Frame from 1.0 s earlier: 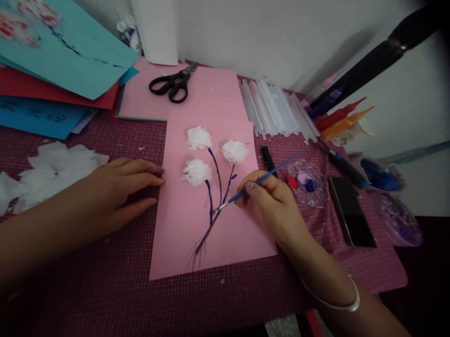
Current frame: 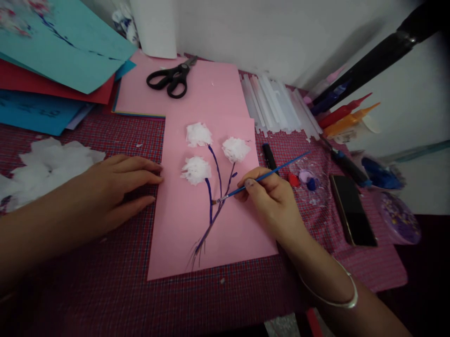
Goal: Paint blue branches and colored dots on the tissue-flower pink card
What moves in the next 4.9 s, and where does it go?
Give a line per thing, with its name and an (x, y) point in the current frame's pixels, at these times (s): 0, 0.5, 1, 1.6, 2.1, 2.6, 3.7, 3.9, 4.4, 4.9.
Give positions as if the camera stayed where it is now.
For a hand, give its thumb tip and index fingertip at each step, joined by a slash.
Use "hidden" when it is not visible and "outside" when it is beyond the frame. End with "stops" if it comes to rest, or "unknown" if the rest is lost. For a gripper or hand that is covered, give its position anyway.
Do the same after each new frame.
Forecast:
thin blue paintbrush: (259, 179) (252, 191) (257, 190) (249, 203) (289, 165) (282, 164) (258, 162) (254, 161) (252, 164) (261, 172)
left hand: (154, 193)/(164, 184) (155, 192)/(165, 184) (155, 192)/(164, 184) (156, 193)/(165, 185) (154, 196)/(162, 189) (147, 196)/(163, 185) (159, 211)/(170, 190) stops
right hand: (245, 180)/(242, 188) (238, 197)/(239, 206) (239, 198)/(239, 207) (234, 208)/(230, 217) (275, 168)/(272, 169) (268, 163)/(262, 166) (243, 159)/(232, 152) (238, 157)/(227, 151) (238, 159)/(226, 155) (243, 165)/(232, 164)

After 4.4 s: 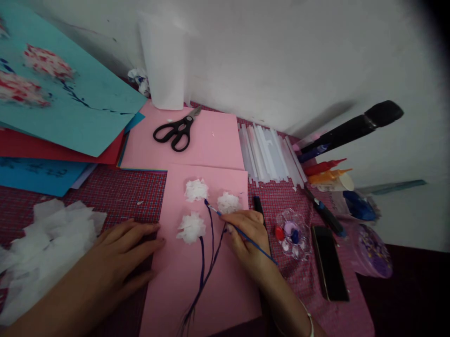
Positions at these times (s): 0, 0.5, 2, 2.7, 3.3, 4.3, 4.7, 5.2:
thin blue paintbrush: (243, 234) (249, 246) (265, 299) (268, 290) (269, 306) (274, 273) (266, 265) (263, 255)
left hand: (152, 265)/(164, 245) (152, 266)/(163, 245) (153, 265)/(164, 245) (153, 265)/(165, 245) (153, 265)/(164, 246) (147, 266)/(164, 236) (151, 261)/(164, 235) (154, 264)/(162, 240)
right hand: (231, 225)/(221, 222) (235, 233)/(225, 234) (238, 280)/(229, 291) (240, 271)/(231, 278) (242, 287)/(230, 293) (260, 266)/(253, 262) (255, 253)/(245, 251) (254, 247)/(243, 244)

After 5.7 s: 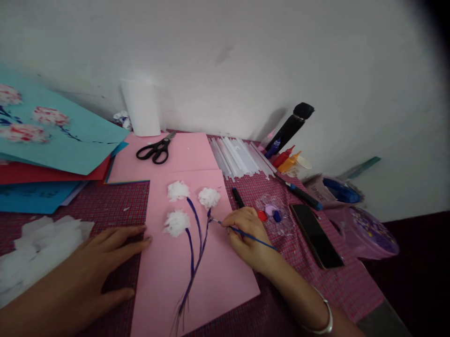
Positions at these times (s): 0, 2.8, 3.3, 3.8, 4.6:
thin blue paintbrush: (243, 234) (249, 239) (251, 236) (251, 240) (247, 248)
right hand: (234, 229)/(224, 231) (234, 237)/(227, 243) (236, 235)/(228, 241) (234, 239)/(228, 246) (231, 248)/(223, 254)

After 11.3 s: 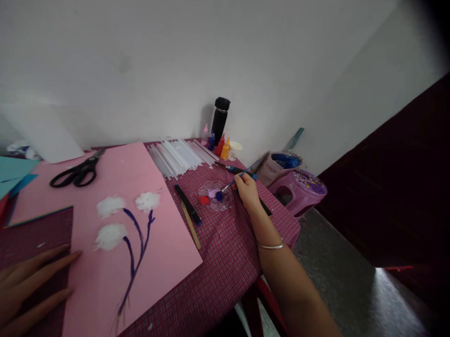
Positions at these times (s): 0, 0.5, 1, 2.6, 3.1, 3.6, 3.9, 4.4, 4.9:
thin blue paintbrush: (235, 180) (236, 179) (207, 185) (142, 209) (143, 209) (142, 209) (158, 186) (176, 200) (176, 197)
right hand: (234, 176)/(233, 180) (231, 178)/(233, 179) (204, 186)/(202, 186) (136, 207)/(127, 216) (137, 207)/(129, 215) (134, 208)/(129, 217) (154, 183)/(146, 188) (176, 197)/(174, 199) (179, 198)/(179, 194)

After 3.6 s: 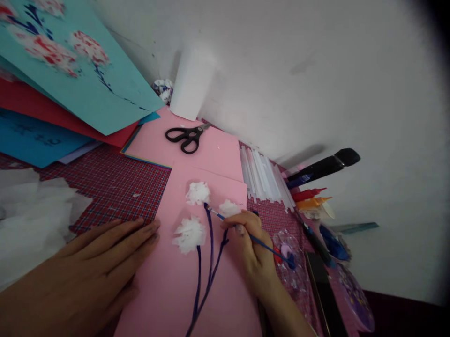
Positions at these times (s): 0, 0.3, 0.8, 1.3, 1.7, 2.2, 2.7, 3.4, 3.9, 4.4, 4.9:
thin blue paintbrush: (250, 237) (313, 242) (299, 262) (308, 265) (303, 273) (290, 260) (287, 279) (259, 336) outside outside outside
pink card with white tissue flowers: (198, 255) (198, 255) (198, 255) (198, 255) (198, 255) (198, 255) (194, 254) (188, 274) (181, 271) (179, 275) (177, 279)
left hand: (129, 272)/(156, 244) (137, 267)/(162, 241) outside outside/(120, 318) unknown
right hand: (239, 226)/(225, 230) (305, 232)/(290, 229) (312, 267)/(289, 253) (323, 277)/(304, 257) (330, 286)/(299, 265) (305, 263)/(285, 256) (304, 277)/(284, 271) (284, 318)/(261, 318) outside outside outside

